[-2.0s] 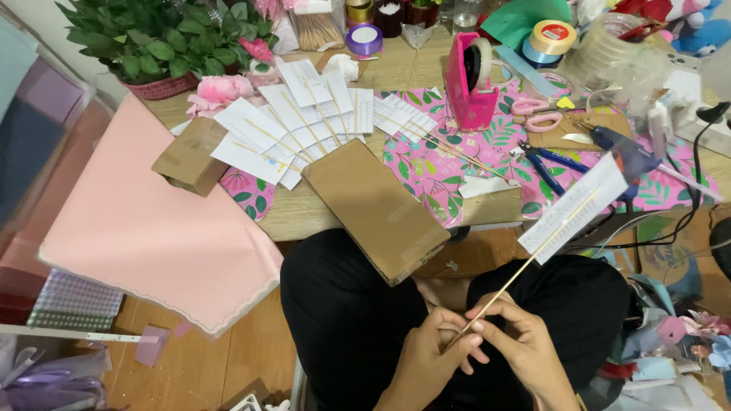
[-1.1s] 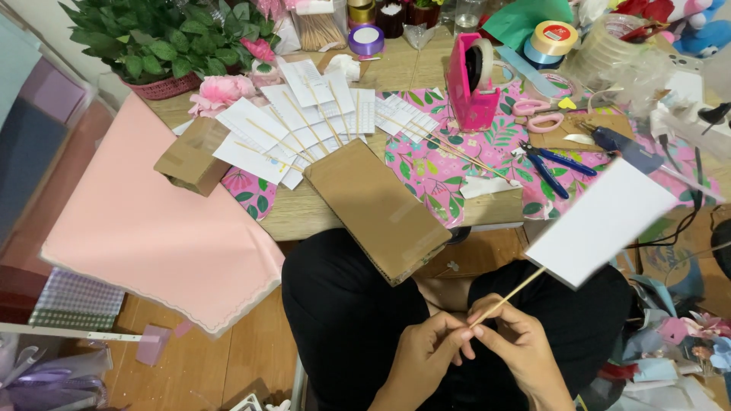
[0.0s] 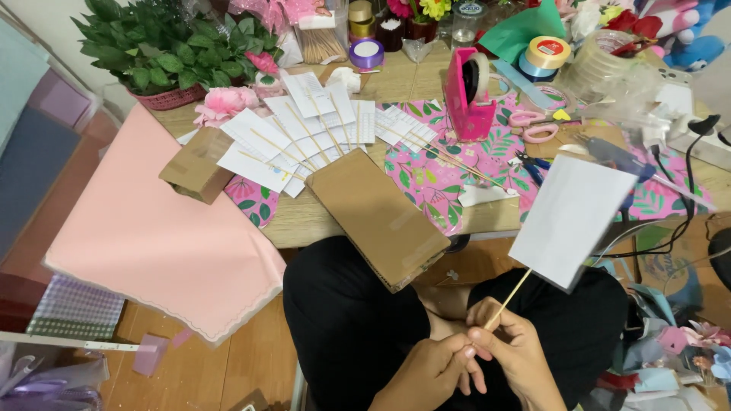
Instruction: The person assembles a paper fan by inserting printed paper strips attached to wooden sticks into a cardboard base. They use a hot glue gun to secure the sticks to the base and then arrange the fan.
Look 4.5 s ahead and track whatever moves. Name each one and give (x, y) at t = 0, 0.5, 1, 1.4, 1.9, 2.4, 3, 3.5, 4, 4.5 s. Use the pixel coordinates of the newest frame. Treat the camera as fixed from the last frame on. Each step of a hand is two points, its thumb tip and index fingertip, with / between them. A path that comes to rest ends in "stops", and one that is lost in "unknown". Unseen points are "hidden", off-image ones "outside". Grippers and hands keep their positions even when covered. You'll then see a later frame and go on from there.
printed paper in clear sleeve on wooden stick: (568, 227) (516, 216) (534, 227) (528, 215) (515, 192) (589, 269) (566, 232) (524, 134) (499, 104) (480, 121)
cardboard base with fan of paper strips: (371, 212) (371, 212) (371, 212) (371, 212) (374, 222) (435, 274) (438, 271) (461, 284) stops
left hand: (474, 348)/(488, 360) (474, 347)/(484, 365) (402, 306)/(417, 303) (363, 312)/(371, 312) (390, 307)/(361, 275) (391, 255)/(373, 237) (419, 251)/(397, 226) (448, 266)/(430, 235) (453, 269)/(436, 234) (454, 267)/(431, 231)
right hand: (471, 329)/(489, 345) (481, 319)/(466, 310) (471, 316)/(476, 327) (484, 296)/(471, 292) (433, 258)/(449, 278) (491, 337)/(520, 358) (559, 307)/(559, 302) (502, 250)/(505, 239) (471, 220)/(473, 210) (458, 223)/(463, 213)

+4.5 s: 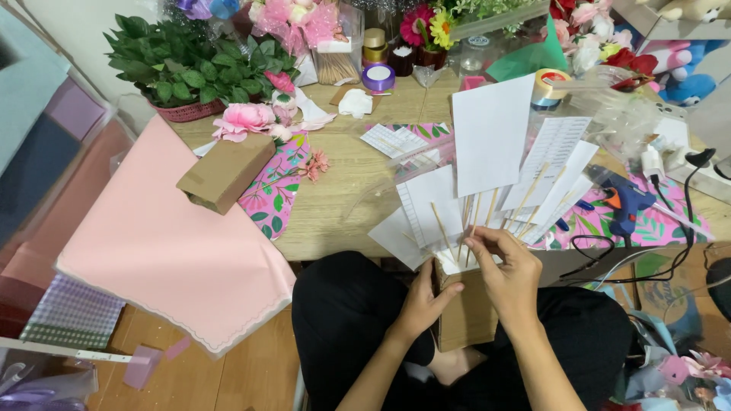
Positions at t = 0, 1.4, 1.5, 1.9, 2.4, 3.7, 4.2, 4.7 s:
printed paper in clear sleeve on wooden stick: (491, 144) (479, 173) (486, 177) (531, 159) (470, 156) (499, 166) (483, 161) (478, 162)
right hand: (468, 239)/(473, 230) (465, 252)/(460, 244) (463, 256)/(467, 245) (469, 253)/(475, 252) (457, 248)/(465, 251) (461, 254)/(466, 262) stops

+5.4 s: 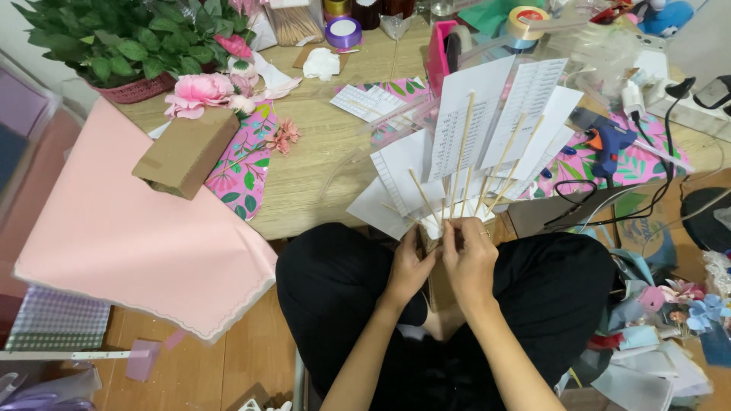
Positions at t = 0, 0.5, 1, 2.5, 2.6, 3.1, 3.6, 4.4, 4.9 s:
printed paper in clear sleeve on wooden stick: (467, 126) (469, 115) (453, 120) (484, 117) (482, 117) (475, 132) (464, 137) (456, 149) (448, 155)

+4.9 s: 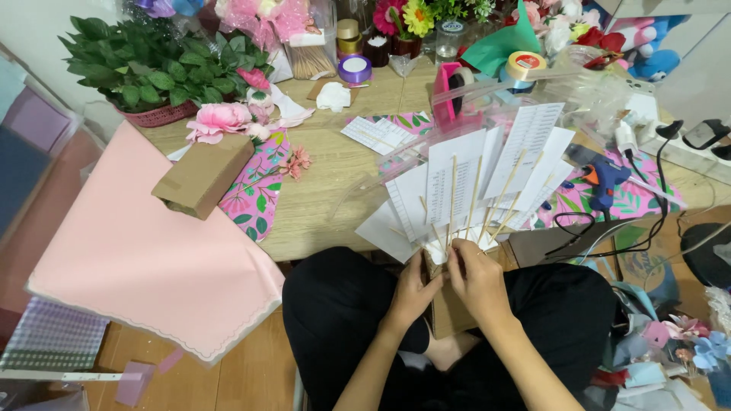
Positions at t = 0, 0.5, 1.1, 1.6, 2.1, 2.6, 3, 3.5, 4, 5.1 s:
printed paper in clear sleeve on wooden stick: (453, 185) (459, 179) (495, 129) (461, 152) (464, 152) (453, 168) (461, 158) (466, 159) (461, 164) (468, 176)
right hand: (449, 251)/(450, 250) (450, 253)/(450, 249) (473, 220)/(470, 220) (459, 231)/(456, 230) (458, 231)/(455, 231) (457, 236)/(450, 237) (459, 234)/(452, 233) (461, 235)/(454, 236) (462, 237)/(454, 239) (458, 244)/(453, 247)

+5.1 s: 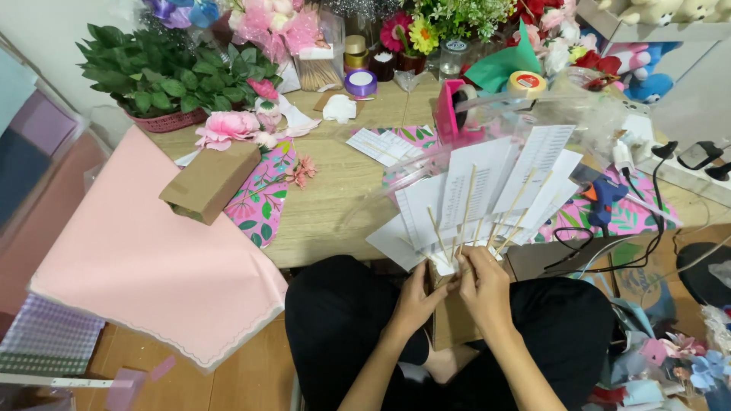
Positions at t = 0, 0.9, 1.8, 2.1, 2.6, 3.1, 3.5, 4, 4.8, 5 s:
printed paper in clear sleeve on wooden stick: (471, 190) (455, 198) (467, 199) (465, 204) (457, 200) (456, 202) (458, 201) (454, 201) (446, 196) (446, 197)
right hand: (460, 256)/(455, 259) (457, 261)/(455, 261) (460, 263)/(459, 265) (461, 267)/(459, 260) (497, 256)/(497, 248) (485, 248)/(488, 252) (488, 249)/(490, 256) (460, 267)/(460, 263) (451, 262)/(452, 262) (451, 262)/(452, 262)

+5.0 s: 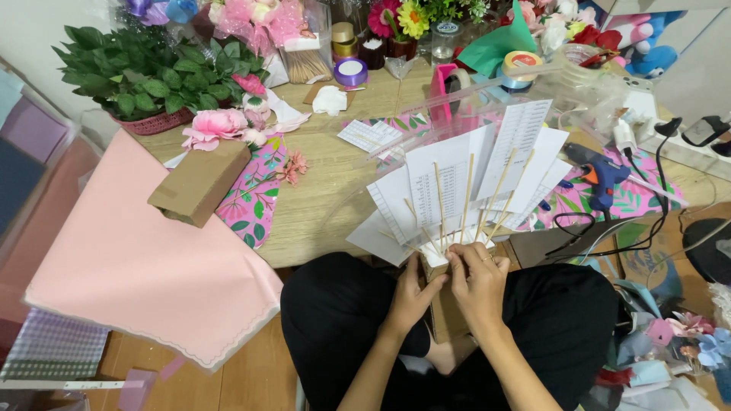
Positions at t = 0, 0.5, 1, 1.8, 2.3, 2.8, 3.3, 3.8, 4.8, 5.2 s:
printed paper in clear sleeve on wooden stick: (439, 187) (433, 187) (433, 186) (438, 187) (437, 188) (444, 188) (439, 186) (435, 186) (154, 152) (127, 215)
cardboard base with fan of paper strips: (449, 297) (447, 296) (448, 297) (451, 296) (455, 293) (455, 293) (455, 292) (454, 291) (372, 296) (360, 314)
left hand: (445, 273)/(422, 241) (445, 273)/(422, 240) (447, 275)/(423, 242) (447, 275)/(418, 241) (446, 274)/(418, 241) (449, 273)/(421, 239) (448, 275)/(420, 240) (448, 275)/(419, 239) (307, 284)/(287, 256) (286, 323)/(271, 289)
right hand: (446, 253)/(447, 254) (445, 253)/(445, 254) (446, 252)/(446, 253) (457, 259)/(455, 250) (473, 240)/(478, 242) (476, 245)/(480, 252) (474, 240)/(477, 247) (472, 239)/(476, 246) (502, 211)/(493, 204) (452, 172)/(448, 165)

